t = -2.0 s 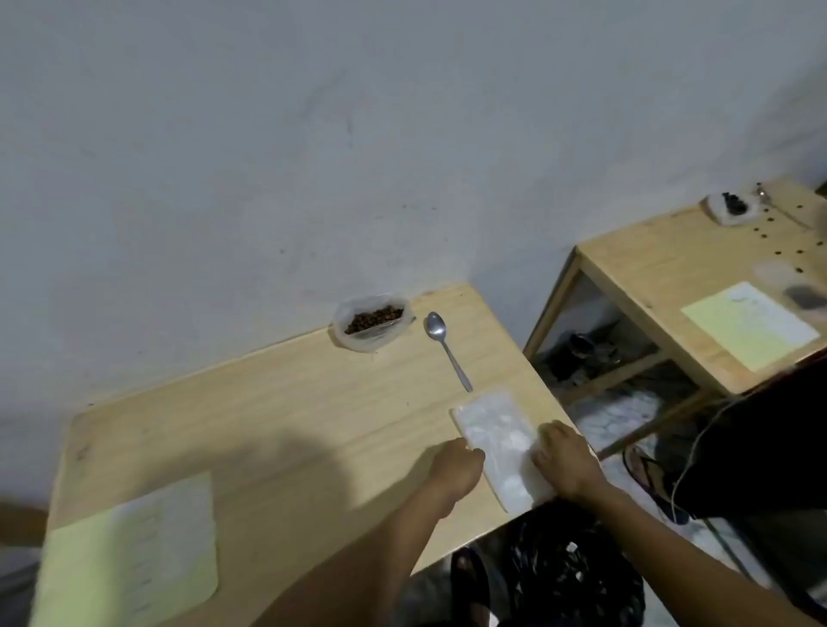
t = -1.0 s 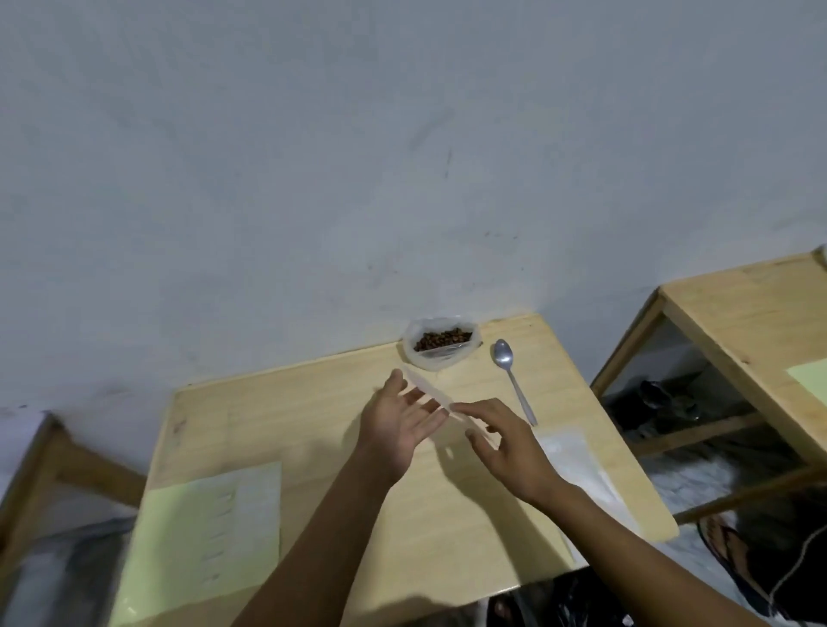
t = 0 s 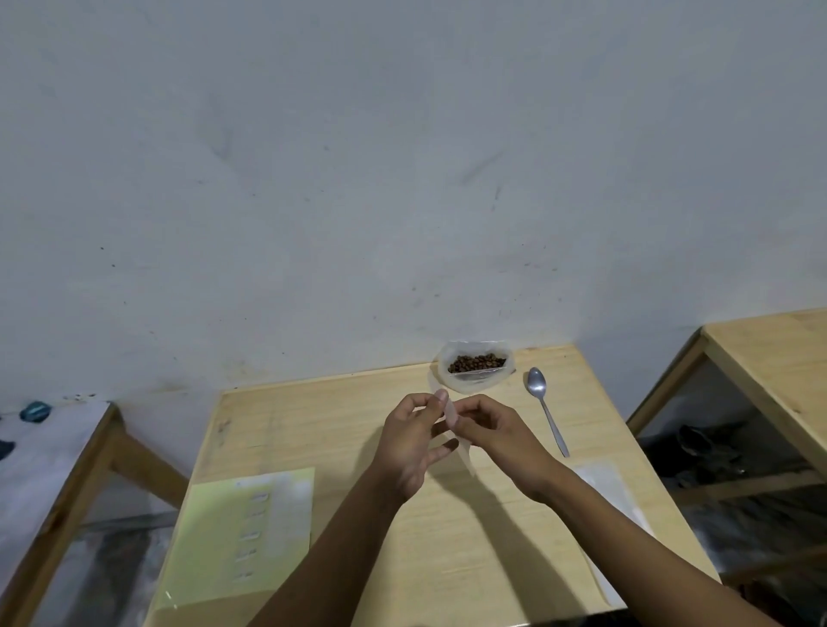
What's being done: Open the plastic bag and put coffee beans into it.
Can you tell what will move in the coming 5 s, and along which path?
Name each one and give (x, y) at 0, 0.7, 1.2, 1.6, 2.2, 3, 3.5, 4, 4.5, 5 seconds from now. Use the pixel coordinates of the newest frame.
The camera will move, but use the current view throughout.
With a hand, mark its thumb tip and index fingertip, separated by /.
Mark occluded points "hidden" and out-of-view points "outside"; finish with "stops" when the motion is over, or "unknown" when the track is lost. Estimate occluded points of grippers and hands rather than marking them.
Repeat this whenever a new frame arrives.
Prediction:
clear zip plastic bag: (454, 424) (449, 422) (458, 430) (471, 425) (488, 403) (407, 404) (379, 416) (410, 402) (405, 393) (392, 384)
metal spoon: (545, 407) (545, 407) (545, 407) (545, 407) (545, 407) (545, 407) (542, 400) (537, 399) (552, 381) (508, 327)
left hand: (448, 394)/(445, 406) (445, 426)/(441, 427) (446, 428)/(451, 443) (462, 431)/(450, 407) (490, 404)/(478, 379) (400, 424)/(389, 394) (392, 423)/(366, 400) (420, 405)/(391, 382) (416, 396)/(394, 378) (405, 377)/(386, 362)
right hand: (447, 412)/(444, 415) (456, 428)/(455, 437) (468, 424)/(470, 437) (490, 408)/(496, 422) (521, 374)/(515, 382) (482, 398)/(476, 409) (550, 427)/(553, 426) (547, 416)/(549, 421) (558, 397)/(567, 383) (528, 315)/(520, 315)

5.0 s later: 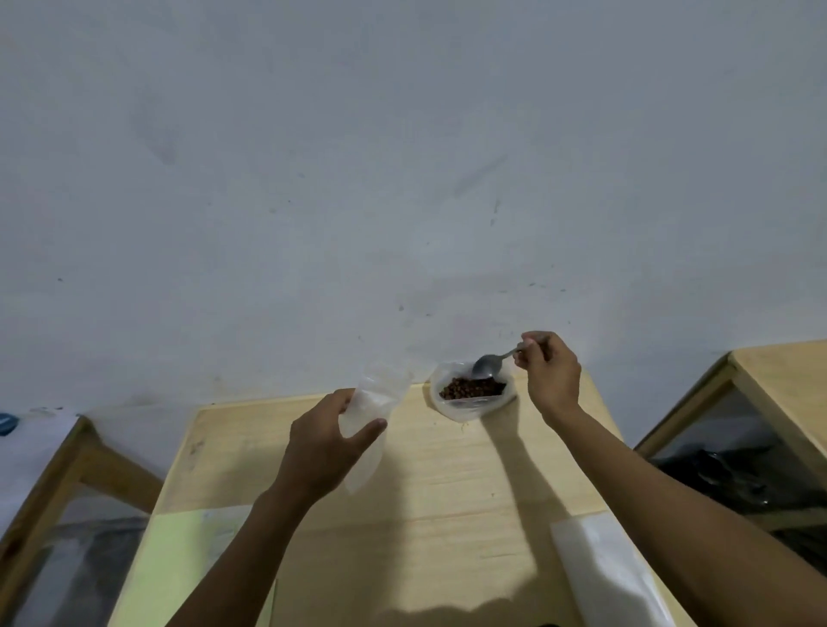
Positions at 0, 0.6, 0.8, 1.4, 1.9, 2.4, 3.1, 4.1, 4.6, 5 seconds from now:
clear zip plastic bag: (367, 424) (354, 431) (367, 432) (399, 423) (391, 414) (383, 410) (376, 406) (398, 407) (388, 400) (365, 402)
metal spoon: (507, 356) (491, 396) (492, 389) (486, 375) (448, 398) (437, 388) (487, 381) (467, 376) (438, 373) (459, 398)
left hand: (381, 419)/(363, 396) (365, 435)/(340, 411) (377, 441)/(351, 412) (405, 439)/(386, 408) (391, 430)/(378, 404) (383, 429)/(369, 402) (376, 422)/(356, 403) (399, 428)/(382, 400) (387, 418)/(370, 391) (370, 416)/(345, 393)
right hand: (529, 343)/(521, 343) (508, 397)/(500, 393) (523, 393)/(513, 384) (535, 378)/(519, 372) (481, 398)/(468, 394) (471, 391)/(459, 383) (516, 385)/(506, 381) (509, 375)/(497, 372) (475, 377)/(459, 372) (500, 392)/(486, 391)

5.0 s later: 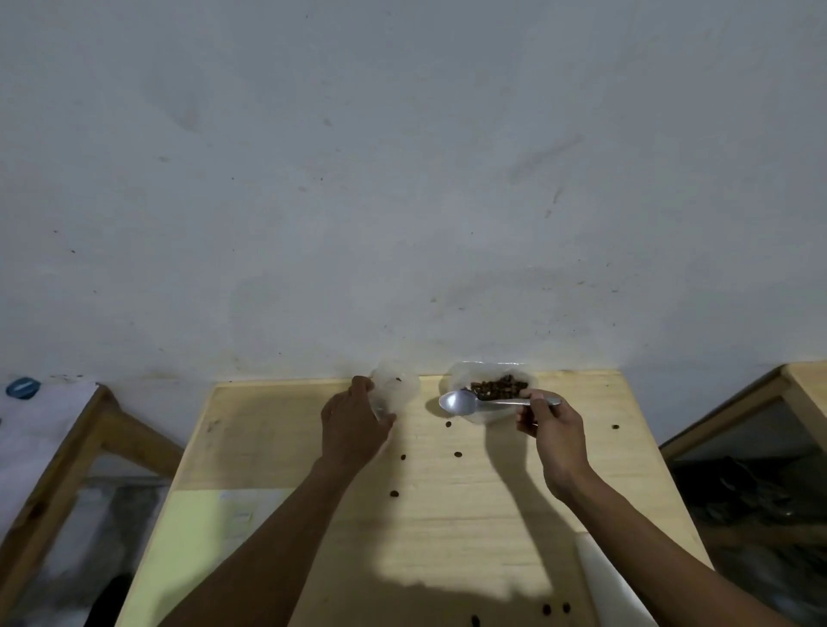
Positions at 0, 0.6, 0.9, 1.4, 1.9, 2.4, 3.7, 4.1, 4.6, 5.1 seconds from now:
clear zip plastic bag: (388, 396) (402, 409) (413, 412) (445, 441) (442, 438) (442, 404) (440, 453) (437, 454) (423, 458) (374, 444)
metal spoon: (491, 402) (481, 475) stops
left hand: (392, 411)/(368, 385) (405, 425)/(375, 397) (414, 426)/(386, 396) (448, 424)/(426, 391) (424, 403)/(409, 392) (403, 363)/(400, 362) (416, 383)/(413, 393) (409, 386)/(406, 399) (372, 383)/(365, 398) (318, 366)/(321, 376)
right hand: (535, 397)/(520, 396) (520, 465)/(523, 458) (502, 439)/(506, 443) (468, 391)/(459, 408) (465, 371)/(465, 391) (454, 370)/(452, 365) (431, 388)/(435, 382) (425, 387)/(426, 386) (435, 385)/(450, 391) (423, 416)/(417, 418)

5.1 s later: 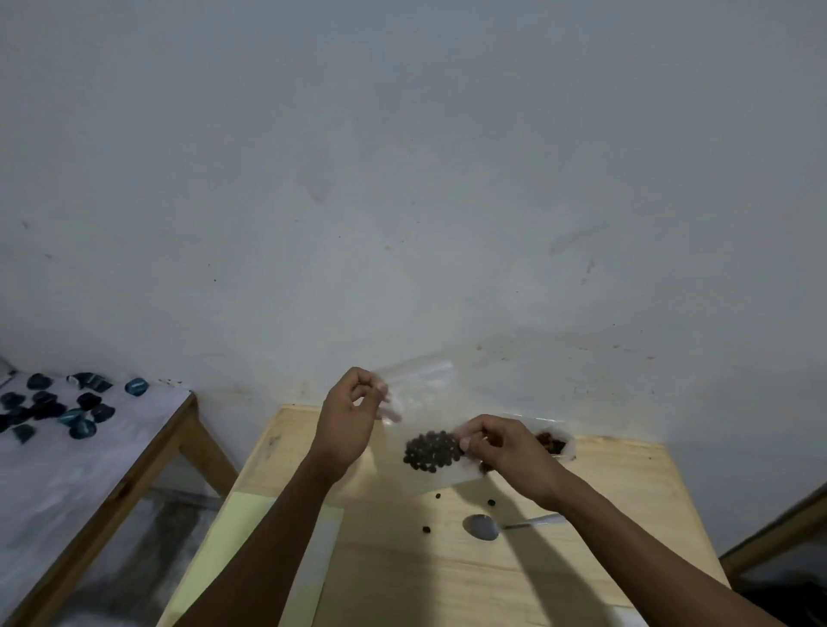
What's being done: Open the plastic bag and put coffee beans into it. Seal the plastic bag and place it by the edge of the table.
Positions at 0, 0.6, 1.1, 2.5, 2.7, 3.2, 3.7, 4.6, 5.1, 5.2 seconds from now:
clear zip plastic bag: (426, 428) (369, 538) (355, 571) (398, 598) stops
clear zip plastic bag: hidden hidden hidden (655, 620) (613, 549) (507, 469) (508, 449) (510, 467) (506, 480) (512, 469)
left hand: (380, 385)/(381, 394) (375, 571)/(355, 522) (358, 609)/(343, 553) (621, 588)/(609, 552) (584, 503)/(578, 474) (506, 428)/(503, 413) (504, 421)/(507, 415) (499, 444)/(499, 416) (487, 455)/(486, 423) (487, 463)/(485, 433)
right hand: (461, 442)/(456, 443) (410, 570)/(418, 533) (387, 622)/(409, 588) (700, 614)/outside (649, 541)/(637, 512) (520, 471)/(504, 453) (506, 450)/(509, 444) (514, 459)/(509, 458) (522, 458)/(525, 472) (533, 450)/(536, 463)

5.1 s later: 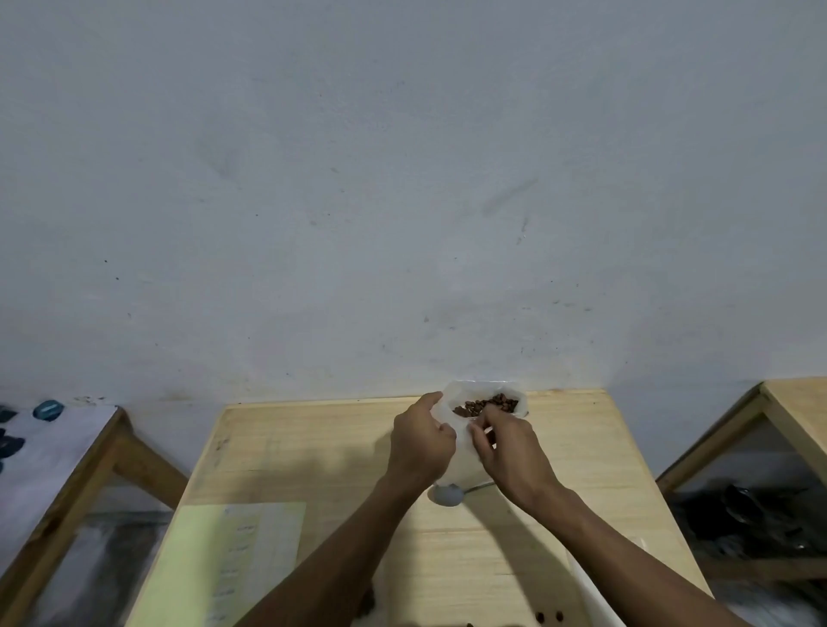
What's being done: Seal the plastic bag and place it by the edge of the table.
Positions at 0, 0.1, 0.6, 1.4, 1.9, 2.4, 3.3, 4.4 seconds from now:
clear zip plastic bag: (463, 446) (468, 435) (468, 432) (452, 429) (412, 431) (394, 446) (395, 430) (421, 425)
metal spoon: (469, 490) (469, 490) (469, 490) (469, 490) (469, 489) (474, 499) (515, 382) (505, 387)
left hand: (442, 425)/(440, 393) (442, 433)/(439, 403) (455, 444)/(454, 412) (445, 459)/(427, 409) (412, 456)/(393, 416) (394, 469)/(372, 431) (398, 454)/(377, 419) (418, 450)/(401, 410)
right hand: (476, 422)/(480, 435) (487, 412)/(490, 425) (490, 407)/(489, 417) (481, 403)/(471, 400) (488, 475)/(475, 465) (497, 495)/(492, 499) (528, 371)/(517, 362) (554, 387)/(537, 381)

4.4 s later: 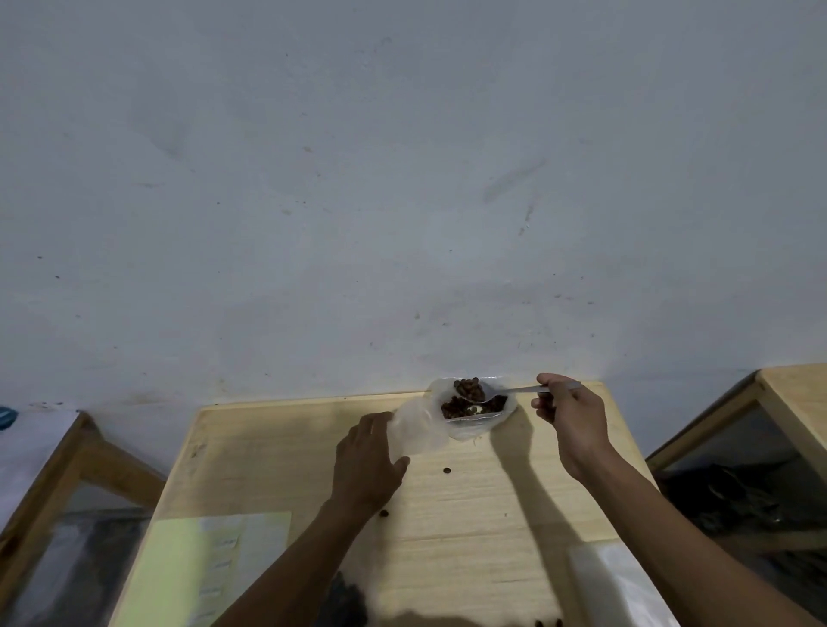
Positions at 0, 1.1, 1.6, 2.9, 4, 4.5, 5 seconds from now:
clear zip plastic bag: (413, 429) (399, 436) (386, 438) (405, 429) (387, 443) (397, 442) (421, 434)
metal spoon: (504, 390) (512, 388) (493, 407) (474, 408) (492, 471) (486, 481) (492, 491)
left hand: (411, 456)/(391, 413) (397, 462)/(374, 419) (388, 465)/(359, 423) (402, 460)/(381, 413) (390, 471)/(361, 429) (401, 471)/(374, 426) (418, 452)/(399, 407)
right hand: (555, 387)/(537, 381) (538, 381)/(523, 374) (516, 410)/(499, 403) (513, 388)/(495, 389) (531, 454)/(519, 453) (516, 455)/(524, 455) (450, 420)/(451, 429)

